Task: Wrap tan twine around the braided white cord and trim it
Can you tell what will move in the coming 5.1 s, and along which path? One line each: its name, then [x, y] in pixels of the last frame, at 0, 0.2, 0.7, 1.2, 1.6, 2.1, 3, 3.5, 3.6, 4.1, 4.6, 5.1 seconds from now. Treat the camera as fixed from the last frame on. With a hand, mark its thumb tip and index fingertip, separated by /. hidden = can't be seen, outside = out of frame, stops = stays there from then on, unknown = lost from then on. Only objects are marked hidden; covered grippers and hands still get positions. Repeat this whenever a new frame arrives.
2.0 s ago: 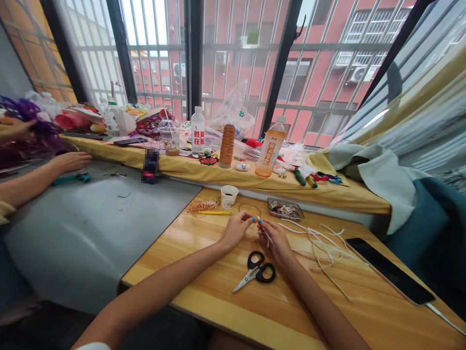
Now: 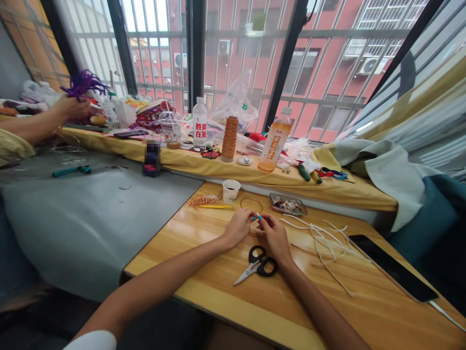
braided white cord: [258, 218] [258, 217] [257, 218] [256, 218] [257, 219] [260, 228] [259, 228] [259, 230] [259, 231] [255, 227] stops
left hand: [254, 217]/[259, 218] [253, 217]/[259, 219] [259, 219]/[258, 224] [258, 218]/[258, 222] [257, 218]/[259, 222] [252, 219]/[258, 220] [260, 230]/[257, 225] [259, 228]/[255, 228] [259, 228]/[256, 228] [260, 228]/[257, 224] [254, 226]/[253, 224] [251, 216]/[255, 219]
right hand: [259, 217]/[257, 217] [259, 217]/[258, 217] [258, 217]/[261, 217] [258, 221]/[255, 222] [260, 220]/[255, 220] [263, 218]/[263, 221] [262, 220]/[265, 222] [256, 218]/[261, 223] [258, 218]/[262, 224] [260, 223]/[263, 228] [256, 230]/[255, 227] [259, 223]/[264, 223]

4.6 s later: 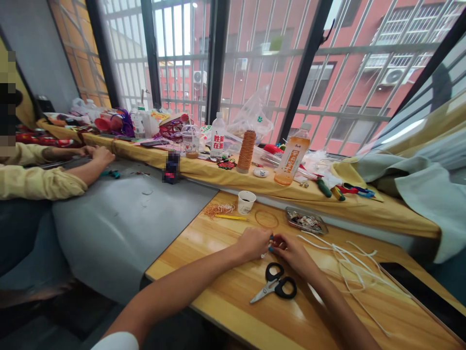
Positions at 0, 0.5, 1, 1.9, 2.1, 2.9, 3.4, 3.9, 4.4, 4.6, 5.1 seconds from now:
black-handled scissors: [274, 284] [274, 284] [274, 284] [274, 284] [274, 284] [274, 284] [274, 284] [257, 257] [270, 250] [279, 238] [280, 240]
braided white cord: [269, 247] [269, 243] [270, 244] [277, 237] [277, 237] [285, 236] [267, 222] [261, 203] [256, 200] [258, 204] [264, 212]
left hand: [271, 242]/[269, 240] [267, 231]/[271, 234] [267, 232]/[272, 236] [268, 240]/[271, 243] [268, 241]/[272, 246] [283, 237]/[282, 236] [270, 222]/[270, 226] [262, 204]/[265, 209] [255, 201]/[258, 202] [254, 202]/[258, 204] [257, 209]/[264, 210]
right hand: [273, 247]/[272, 243] [276, 239]/[281, 239] [275, 242]/[272, 244] [282, 238]/[278, 243] [282, 237]/[279, 243] [292, 230]/[284, 230] [286, 243]/[278, 236] [277, 265]/[263, 258] [279, 260]/[273, 262] [278, 248]/[272, 246] [275, 245]/[276, 251]

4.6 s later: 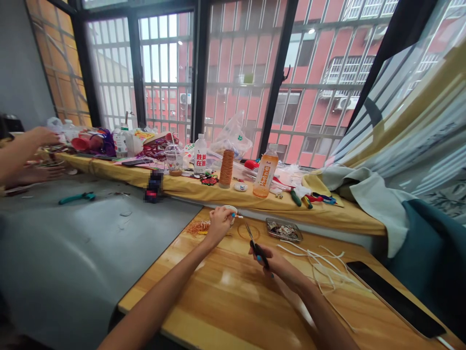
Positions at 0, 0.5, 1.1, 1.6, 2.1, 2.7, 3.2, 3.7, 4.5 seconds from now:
black-handled scissors: [255, 247] [256, 250] [257, 254] [258, 255] [261, 252] [261, 252] [251, 256] stops
braided white cord: [237, 216] [242, 223] [243, 230] [244, 234] [242, 230] [241, 229] [246, 222] [254, 242] [262, 241]
left hand: [232, 215]/[237, 216] [235, 221]/[242, 222] [239, 225]/[244, 228] [239, 227]/[244, 230] [237, 224]/[242, 227] [239, 227]/[244, 230] [244, 226]/[248, 224] [252, 248]/[254, 250] [258, 246]/[253, 250]
right hand: [253, 257]/[249, 256] [252, 255]/[254, 261] [252, 258]/[258, 269] [254, 258]/[263, 270] [256, 254]/[266, 268] [254, 251]/[264, 266] [255, 248]/[251, 238] [251, 247]/[247, 254] [278, 239]/[271, 232]

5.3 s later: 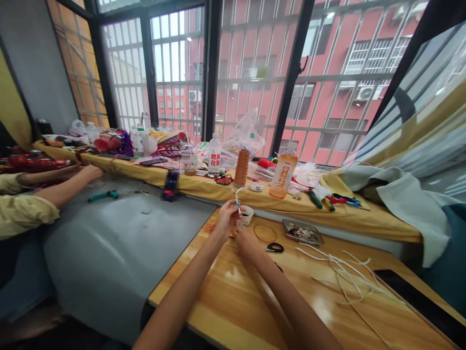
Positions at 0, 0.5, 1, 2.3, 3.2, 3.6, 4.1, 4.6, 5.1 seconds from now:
braided white cord: [237, 202] [226, 203] [220, 206] [289, 280] [294, 301] stops
yellow pencil-shaped tool: [293, 279] [344, 315] hidden [342, 317] stops
left hand: [240, 206]/[238, 203] [229, 208]/[228, 205] [222, 210]/[223, 208] [289, 287]/[287, 284] [249, 263]/[252, 242] [249, 255]/[249, 226] [248, 251]/[252, 229] [226, 228]/[232, 262] [220, 228]/[238, 254]
right hand: [239, 239]/[233, 238] [285, 271]/[277, 276] unknown

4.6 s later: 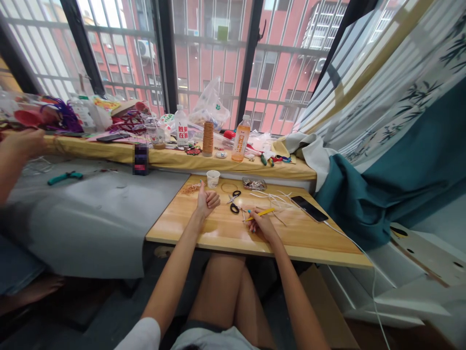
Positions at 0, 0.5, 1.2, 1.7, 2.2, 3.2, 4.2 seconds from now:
yellow pencil-shaped tool: [263, 213] [263, 213] [262, 213] [263, 212] [263, 212] [264, 213] [288, 214]
left hand: [199, 183]/[206, 201] [195, 183]/[209, 194] [201, 183]/[223, 183] [196, 180]/[217, 177] [197, 180]/[218, 176] [196, 180]/[217, 176] [181, 182]/[196, 176]
right hand: [249, 212]/[251, 218] [249, 212]/[251, 218] [249, 212]/[251, 217] [249, 212]/[250, 217] [249, 212]/[250, 217] [251, 212]/[245, 209] [287, 208]/[288, 209]

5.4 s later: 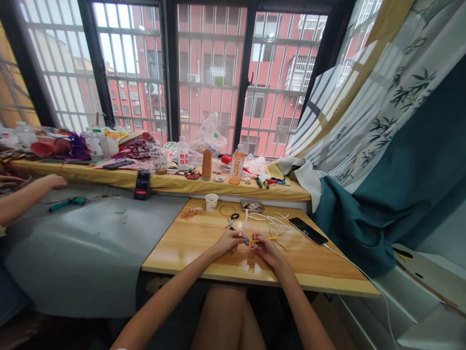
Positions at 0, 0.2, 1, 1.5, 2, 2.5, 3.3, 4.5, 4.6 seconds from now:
braided white cord: [242, 237] [244, 240] [228, 218] [231, 220] [231, 226] stops
yellow pencil-shaped tool: [266, 239] [266, 238] [250, 232] [256, 238] [247, 239] [244, 240] stops
left hand: [246, 240]/[248, 243] [245, 245]/[248, 244] [236, 232]/[236, 234] [234, 230]/[236, 235] [233, 232]/[235, 237] [234, 233]/[234, 238] [233, 233]/[232, 239] [235, 230]/[237, 238] [235, 232]/[237, 238]
right hand: [253, 238]/[254, 238] [253, 238]/[254, 237] [245, 240]/[245, 227] [242, 244]/[238, 235] [247, 242]/[242, 229] [245, 241]/[243, 231] [243, 245]/[241, 237] [248, 242]/[242, 235] [249, 242]/[242, 237]

